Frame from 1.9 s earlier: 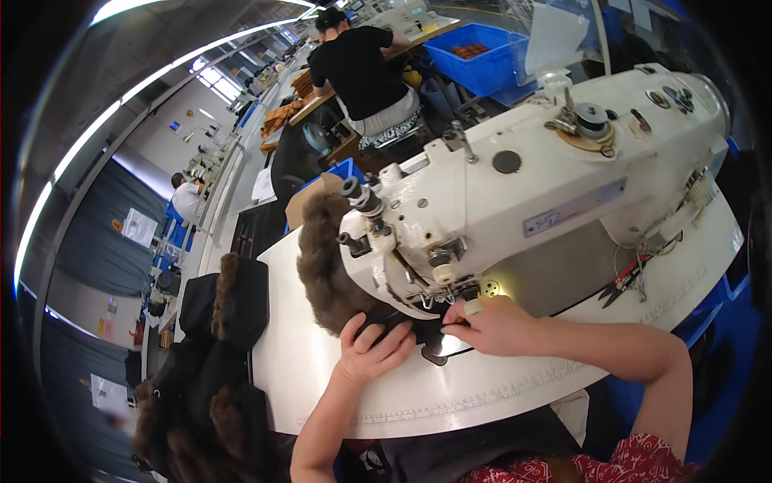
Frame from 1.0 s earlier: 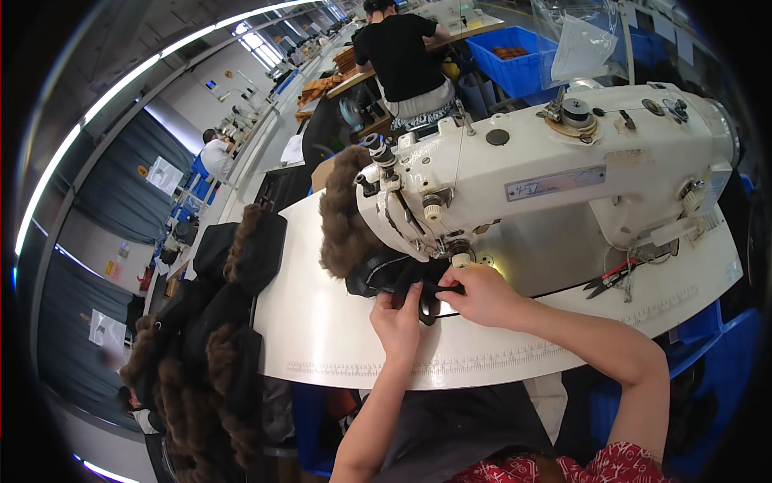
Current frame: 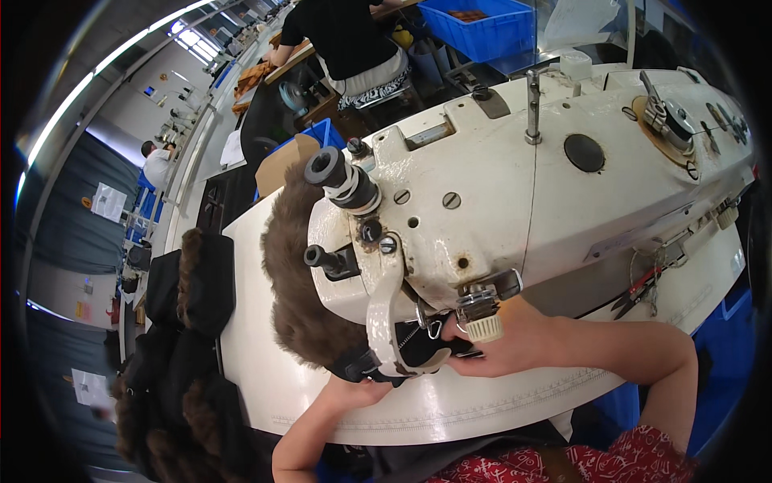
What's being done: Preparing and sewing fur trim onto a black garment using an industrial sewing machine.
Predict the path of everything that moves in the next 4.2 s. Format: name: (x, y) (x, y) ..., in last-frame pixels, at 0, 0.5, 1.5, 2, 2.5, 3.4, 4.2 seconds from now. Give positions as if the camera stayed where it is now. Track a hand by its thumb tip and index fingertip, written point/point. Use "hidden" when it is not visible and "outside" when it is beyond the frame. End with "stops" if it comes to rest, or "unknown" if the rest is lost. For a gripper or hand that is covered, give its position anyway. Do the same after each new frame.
brown fur piece with black lining and zipper: (323, 333) (324, 315) (337, 351) (314, 364) (314, 363) (309, 354) (303, 343)
left hand: (404, 380)/(404, 351) (428, 350)/(407, 334) (456, 452)/(463, 436) (434, 391)/(439, 373) (442, 375)/(431, 354) (424, 367)/(419, 355) (419, 357)/(414, 348)
right hand: (450, 361)/(464, 346) (436, 359)/(449, 349) (469, 380)/(465, 367) (478, 368)/(476, 361) (463, 350)/(452, 336) (473, 358)/(467, 349) (442, 369)/(438, 347)

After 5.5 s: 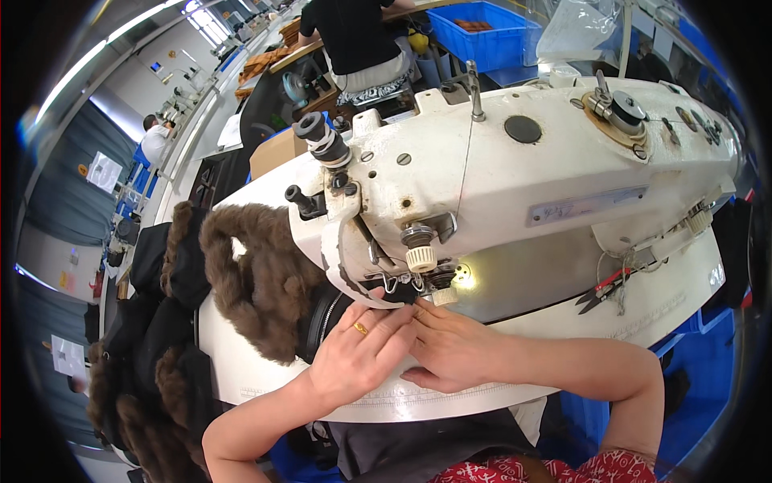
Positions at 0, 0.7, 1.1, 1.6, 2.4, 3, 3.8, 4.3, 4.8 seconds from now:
brown fur piece with black lining and zipper: (289, 290) (294, 292) (307, 299) (317, 314) (317, 305) (317, 297) (321, 296) (323, 288) (315, 282)
left hand: (394, 344)/(411, 323) (390, 351)/(404, 336) (411, 362)/(412, 349) (423, 365)/(429, 335) (427, 364)/(429, 336) (426, 355)/(427, 328) (431, 359)/(430, 329) (438, 340)/(436, 311) (431, 325)/(428, 300)
right hand: (411, 373)/(405, 335) (412, 376)/(410, 341) (422, 390)/(426, 364) (440, 322)/(410, 306) (474, 307)/(451, 290) (454, 317)/(433, 307) (468, 332)/(445, 318) (468, 317)/(447, 302) (457, 317)/(471, 309)

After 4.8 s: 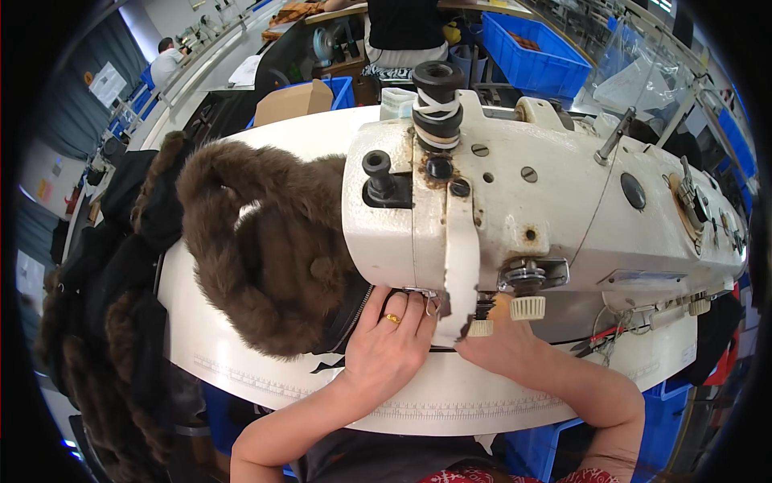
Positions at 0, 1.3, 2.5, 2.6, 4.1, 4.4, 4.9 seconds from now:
brown fur piece with black lining and zipper: (302, 256) (293, 363) (292, 381) (295, 383) (287, 322) (294, 322) (293, 322)
left hand: (421, 334)/(425, 307) (388, 320)/(382, 306) (389, 327)/(384, 314) (392, 331)/(388, 318) (407, 348)/(409, 320) (408, 346)/(402, 325) (410, 349)/(407, 318)
right hand: (444, 329)/(461, 325) (421, 308)/(422, 299) (422, 355)/(408, 330) (424, 359)/(410, 336) (453, 344)/(436, 326) (455, 341)/(451, 329) (454, 342)/(441, 328)

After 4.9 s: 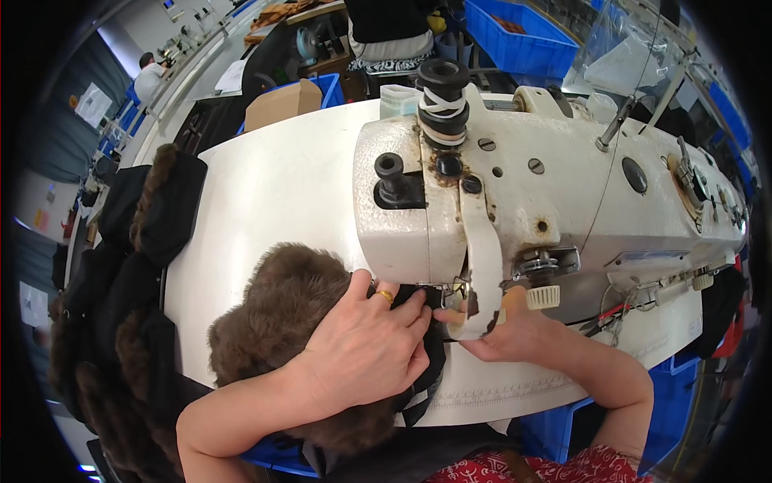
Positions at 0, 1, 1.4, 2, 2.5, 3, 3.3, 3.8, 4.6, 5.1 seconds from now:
brown fur piece with black lining and zipper: (304, 326) (289, 305) (324, 409) (327, 397) (321, 388) (324, 380) (326, 377) (327, 376) (286, 320) (292, 320)
left hand: (422, 343)/(417, 312) (414, 326)/(424, 304) (404, 350)/(408, 325) (386, 318)/(386, 304) (362, 304)/(374, 283) (388, 303)/(379, 301) (390, 299)/(387, 294) (412, 308)/(411, 295) (435, 353)/(415, 304) (440, 349)/(414, 310)
right hand: (464, 332)/(450, 318) (463, 315)/(468, 314) (452, 326)/(450, 317) (450, 323)/(435, 302) (440, 320)/(423, 303) (437, 326)/(415, 300) (432, 320)/(419, 301) (439, 319)/(431, 302) (459, 340)/(472, 328) (461, 328)/(443, 304)

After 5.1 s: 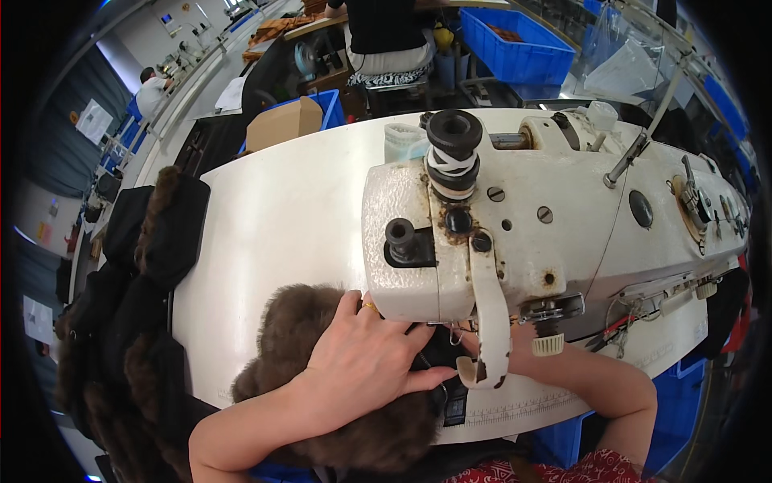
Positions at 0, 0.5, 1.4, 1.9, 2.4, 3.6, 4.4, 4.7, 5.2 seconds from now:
brown fur piece with black lining and zipper: (302, 344) (313, 346) (311, 351) (310, 351) (310, 350) (324, 387) (318, 420) (306, 421) (325, 480)
left hand: (448, 369)/(421, 332) (442, 356)/(420, 339) (441, 349)/(431, 325) (445, 357)/(433, 334) (437, 354)/(432, 337) (421, 422)/(388, 392) (417, 459)/(390, 437) (400, 462)/(371, 443) (320, 464)/(314, 460)
right hand: (467, 346)/(449, 323) (478, 347)/(453, 333) (469, 328)/(459, 312) (471, 338)/(469, 338) (468, 334)/(464, 332) (466, 329)/(474, 320) (438, 398)/(441, 405) (398, 427)/(413, 422) outside/(326, 460)

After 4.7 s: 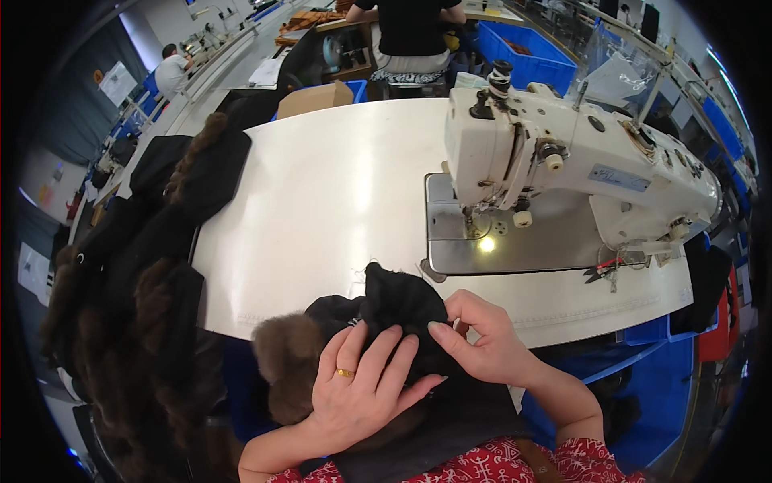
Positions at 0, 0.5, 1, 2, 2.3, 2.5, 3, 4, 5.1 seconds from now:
brown fur piece with black lining and zipper: (344, 328) (342, 419) (332, 410) (335, 412) (335, 410) (334, 409) (334, 408) (332, 404) (331, 402)
left hand: (432, 378)/(411, 344) (338, 402)/(333, 395) (321, 382)/(330, 391) (332, 393)/(330, 385) (327, 379)/(330, 383) (324, 380)/(328, 383) (325, 384)/(327, 386) (329, 409)/(325, 411) (318, 390)/(323, 395)
right hand: (434, 333)/(447, 329) (353, 428)/(347, 393) (351, 406)/(347, 378) (355, 390)/(346, 378) (354, 387)/(343, 378) (351, 388)/(343, 378) (348, 388)/(344, 381) (353, 395)/(340, 375) (349, 390)/(333, 366)

